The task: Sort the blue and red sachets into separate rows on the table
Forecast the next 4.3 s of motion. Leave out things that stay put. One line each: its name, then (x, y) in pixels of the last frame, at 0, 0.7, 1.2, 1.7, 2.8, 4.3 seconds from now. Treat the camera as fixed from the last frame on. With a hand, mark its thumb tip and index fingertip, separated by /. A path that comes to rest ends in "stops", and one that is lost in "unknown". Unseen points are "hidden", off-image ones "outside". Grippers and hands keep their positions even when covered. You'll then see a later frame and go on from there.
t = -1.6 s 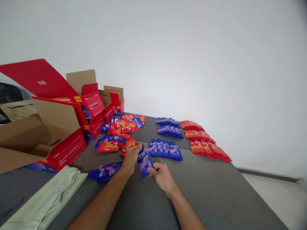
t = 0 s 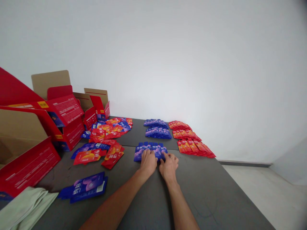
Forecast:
blue sachet: (86, 185) (86, 185) (86, 185) (78, 188) (123, 170) (129, 156)
left hand: (156, 158)/(155, 153) (157, 159)/(161, 153) (140, 165)/(142, 156) (107, 168)/(112, 160) (119, 150)/(125, 146) (131, 152)/(133, 149)
right hand: (164, 160)/(163, 152) (164, 160)/(162, 153) (148, 163)/(146, 156) (111, 185)/(105, 171) (131, 170)/(124, 168) (136, 168)/(131, 163)

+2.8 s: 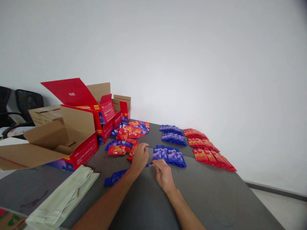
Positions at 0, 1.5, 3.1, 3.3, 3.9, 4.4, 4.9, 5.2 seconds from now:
blue sachet: (150, 164) (154, 153) (168, 154) stops
left hand: (145, 148)/(149, 145) (155, 151)/(155, 149) unknown
right hand: (156, 165)/(149, 163) (159, 164)/(155, 159) (177, 164)/(174, 157) (177, 163)/(174, 157) (177, 162)/(174, 157) (175, 162)/(173, 156) (158, 169)/(153, 163) (153, 173)/(146, 167)

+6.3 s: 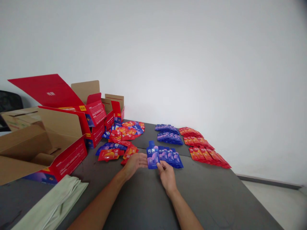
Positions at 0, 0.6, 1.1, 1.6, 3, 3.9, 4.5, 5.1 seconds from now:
blue sachet: (153, 156) (146, 165) (150, 160) (148, 154) stops
red sachet: (109, 155) (109, 155) (109, 155) (109, 155) (109, 155) (103, 157) (104, 161) (103, 163)
left hand: (145, 156)/(149, 158) (147, 154)/(146, 159) (150, 160)/(147, 161) (148, 153)/(146, 149) (140, 155)/(142, 152) (120, 149)/(123, 147) stops
right hand: (158, 163)/(156, 166) (152, 170)/(152, 177) (153, 166)/(151, 167) (165, 164)/(164, 156) (150, 166)/(147, 157) (123, 160)/(124, 153) (121, 163)/(126, 152) (121, 162)/(127, 151)

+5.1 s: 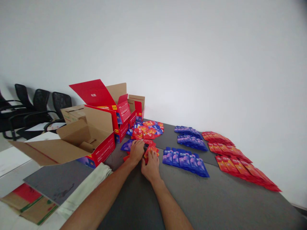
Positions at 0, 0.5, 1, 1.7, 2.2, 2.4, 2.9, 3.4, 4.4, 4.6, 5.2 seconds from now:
blue sachet: (145, 148) (148, 147) (166, 166) (164, 168) (163, 170) (171, 164) (178, 155) stops
left hand: (142, 146)/(145, 147) (146, 143)/(147, 144) (166, 151)/(164, 156) (162, 153)/(162, 156) (162, 150)/(163, 154) (172, 166)/(170, 165) (176, 161)/(175, 153) (177, 162)/(181, 158) (168, 160)/(172, 155) (156, 154)/(157, 152) (133, 148)/(136, 144)
right hand: (144, 160)/(149, 150) (151, 157)/(152, 152) (169, 171)/(176, 176) (168, 173)/(169, 179) (170, 172)/(170, 180) (176, 168)/(176, 177) (191, 169)/(191, 160) (190, 170)/(188, 162) (178, 165)/(177, 156) (161, 159)/(158, 152) (140, 161)/(139, 154)

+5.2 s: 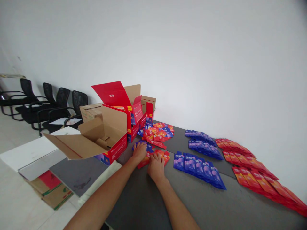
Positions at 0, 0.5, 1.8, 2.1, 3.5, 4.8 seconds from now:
blue sachet: (144, 146) (148, 146) (175, 168) (175, 169) (189, 163) (189, 161)
left hand: (145, 149)/(147, 145) (147, 145)/(149, 144) (174, 153)/(172, 158) (175, 154)/(172, 158) (184, 166)/(187, 162) (190, 169)/(193, 164)
right hand: (151, 163)/(150, 156) (152, 160)/(150, 156) (179, 177)/(179, 181) (179, 178)/(179, 183) (198, 175)/(196, 167) (199, 174)/(197, 165)

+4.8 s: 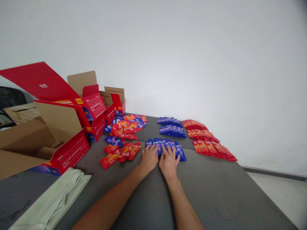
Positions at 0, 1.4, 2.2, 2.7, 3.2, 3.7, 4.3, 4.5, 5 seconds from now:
blue sachet: (113, 141) (113, 142) (134, 145) (152, 151) (159, 153) (156, 155) (156, 148) (161, 146) (162, 147)
left hand: (157, 153)/(160, 147) (114, 146)/(116, 142) (129, 145)/(131, 145) (154, 156)/(154, 151) (162, 163)/(160, 155) (160, 165)/(161, 155) (157, 154)/(154, 145) (163, 153)/(164, 146) (166, 154)/(165, 148)
right hand: (164, 154)/(163, 147) (120, 146)/(119, 146) (140, 140)/(139, 141) (158, 147)/(158, 151) (163, 153)/(167, 159) (159, 157)/(159, 159) (161, 160)/(160, 151) (168, 156)/(166, 150) (169, 155)/(167, 150)

